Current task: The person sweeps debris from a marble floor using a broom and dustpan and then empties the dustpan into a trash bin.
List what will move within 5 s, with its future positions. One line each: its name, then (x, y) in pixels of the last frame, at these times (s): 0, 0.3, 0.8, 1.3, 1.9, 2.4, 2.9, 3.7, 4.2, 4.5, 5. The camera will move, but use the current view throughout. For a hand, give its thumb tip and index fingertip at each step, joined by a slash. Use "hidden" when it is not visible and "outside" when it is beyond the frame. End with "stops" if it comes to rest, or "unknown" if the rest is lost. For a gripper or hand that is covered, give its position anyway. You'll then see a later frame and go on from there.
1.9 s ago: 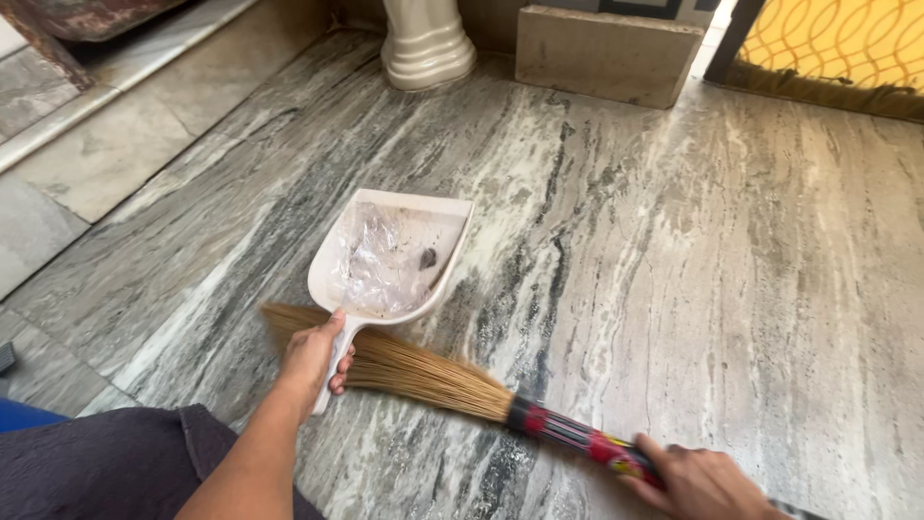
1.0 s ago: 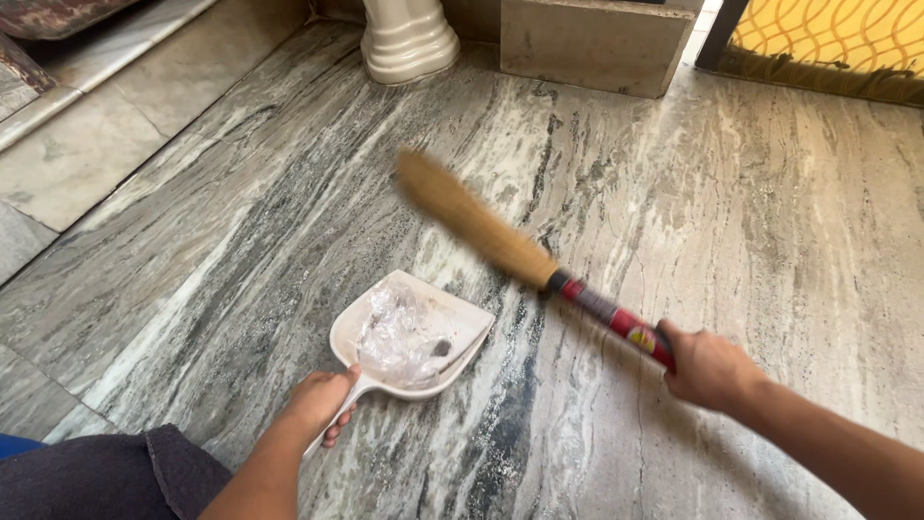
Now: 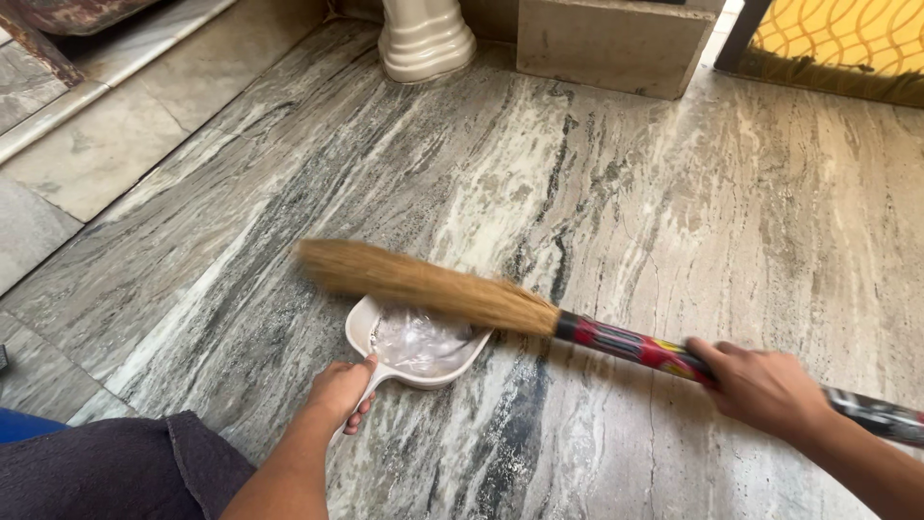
grass broom with red and black handle: (580, 331) (632, 274) (503, 246) (531, 283) (512, 180) (427, 259) (479, 154) (460, 237) (486, 158) (367, 243) (391, 249)
white plastic dustpan: (414, 347) (412, 330) (350, 355) (340, 350) (323, 336) (304, 313) (313, 318) (342, 300) (287, 336) (244, 379) (232, 336)
crumpled clear plastic wrapper: (416, 337) (408, 298) (351, 324) (335, 336) (321, 312) (305, 299) (306, 315) (334, 290) (270, 331) (230, 373) (223, 324)
left hand: (374, 356)/(368, 395) (362, 354)/(357, 393) (300, 378)/(297, 419) (299, 371)/(301, 412) (286, 377)/(297, 415) (271, 346)/(287, 377) (274, 363)/(286, 396) (307, 328)/(317, 358) (251, 380)/(270, 411) (213, 424)/(238, 449) (214, 378)/(241, 398)
right hand: (704, 378)/(697, 355) (731, 358)/(738, 330) (576, 317)/(576, 300) (642, 309)/(643, 288) (560, 250)/(567, 233) (533, 272)/(523, 255) (554, 213)/(563, 188) (561, 254)/(557, 235) (538, 223)/(547, 203) (468, 264)/(457, 242) (491, 262)/(484, 232)

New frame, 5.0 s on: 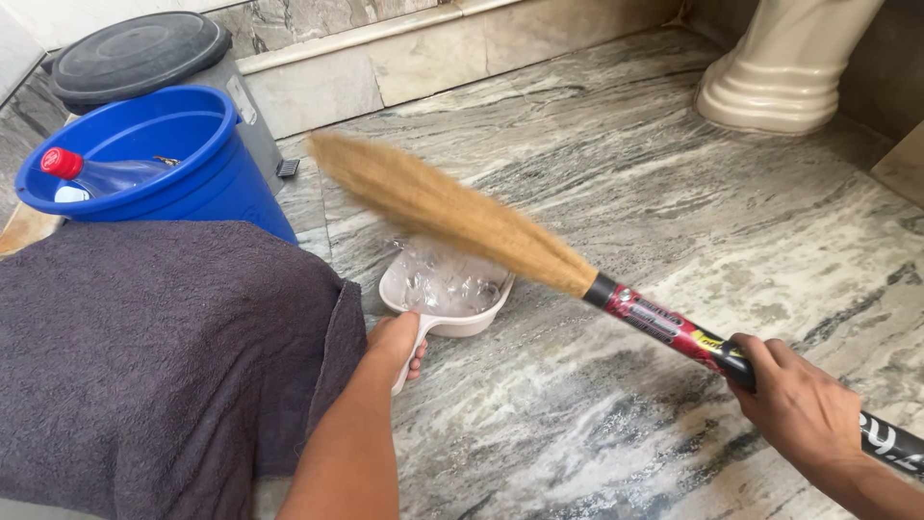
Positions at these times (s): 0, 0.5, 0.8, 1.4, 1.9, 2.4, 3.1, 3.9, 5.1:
grass broom with red and black handle: (616, 299) (695, 241) (661, 218) (529, 255) (607, 166) (572, 172) hidden hidden hidden
white plastic dustpan: (445, 289) (420, 295) (412, 307) (399, 280) (391, 226) (370, 216) outside (43, 179) (151, 171)
crumpled clear plastic wrapper: (445, 276) (412, 286) (402, 298) (400, 270) (378, 217) (339, 201) outside outside (109, 169)
left hand: (415, 313)/(423, 342) (390, 321)/(402, 354) (377, 331)/(389, 361) (372, 298)/(385, 319) (360, 263)/(379, 294) (337, 265)/(367, 268) outside/(16, 271) (15, 257)/(86, 236) (152, 233)/(221, 218)
right hand: (723, 380)/(733, 345) (731, 339)/(756, 310) (689, 304)/(699, 290) (646, 306)/(633, 272) (649, 288)/(664, 262) (568, 198)/(555, 226) (127, 307)/(146, 319) outside/(84, 472) (216, 145)/(240, 123)

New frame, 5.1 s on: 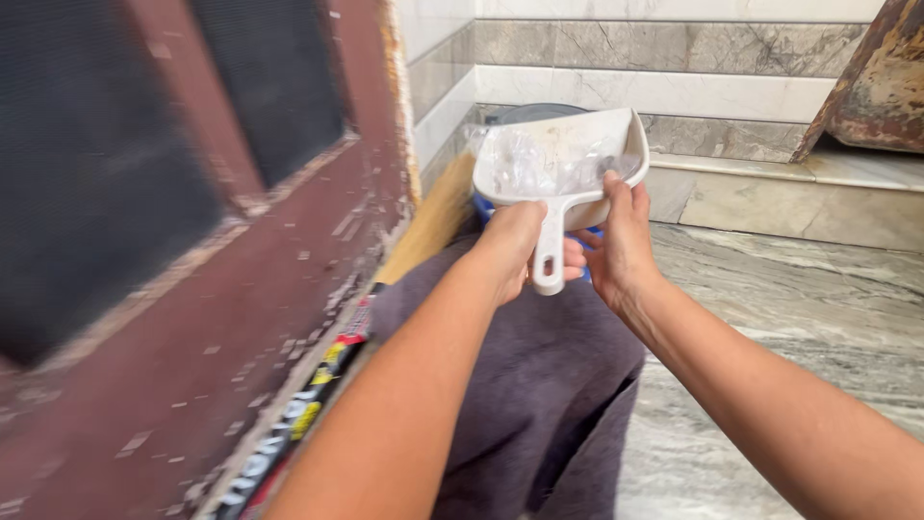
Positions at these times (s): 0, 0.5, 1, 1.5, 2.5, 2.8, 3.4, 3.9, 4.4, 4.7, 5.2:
white plastic dustpan: (559, 170) (624, 190) (644, 133) (604, 112) (581, 88) (526, 77) (531, 46) (569, 13) (503, 91) (510, 74) (599, 41)
crumpled clear plastic wrapper: (531, 159) (601, 179) (622, 119) (584, 95) (545, 83) (494, 96) (498, 78) (464, 81) stops
dark grey trash bin lid: (537, 111) (537, 111) (537, 111) (458, 13) outside outside outside outside outside outside (458, 51)
left hand: (538, 203)/(569, 215) (478, 192)/(480, 199) (494, 128)/(489, 119) (509, 144)/(496, 102) (474, 21)/(461, 23) (463, 6)/(450, 13) (474, 5)/(460, 8) (480, 2)/(466, 5) (480, 11)/(464, 12) (483, 12)/(467, 12) (500, 79)/(486, 66)
right hand: (613, 173)/(617, 167) (676, 176)/(670, 177) (695, 121)/(671, 132) (650, 96)/(638, 107) (613, 47)/(624, 58) (531, 48)/(560, 35) (526, 34)/(555, 10) outside (489, 77)/(520, 67) (493, 52)/(526, 38) (606, 18)/(646, 18)

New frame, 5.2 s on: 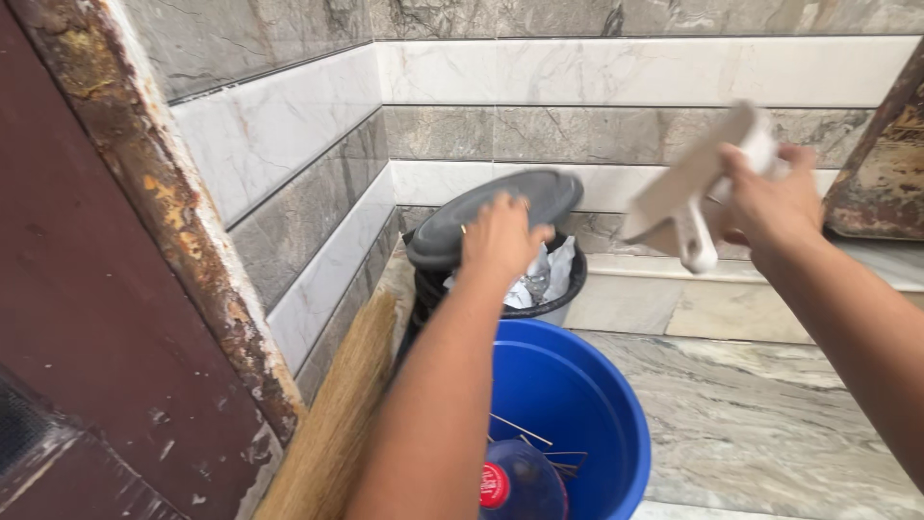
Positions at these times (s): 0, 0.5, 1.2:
white plastic dustpan: (700, 185) (673, 228) (514, 220)
dark grey trash bin lid: (492, 217) (501, 261) (501, 261)
left hand: (547, 234)/(520, 212) (558, 260)/(545, 274) (510, 219)/(511, 227)
right hand: (722, 159)/(777, 154) (747, 231)/(703, 232) (597, 250)/(606, 257)

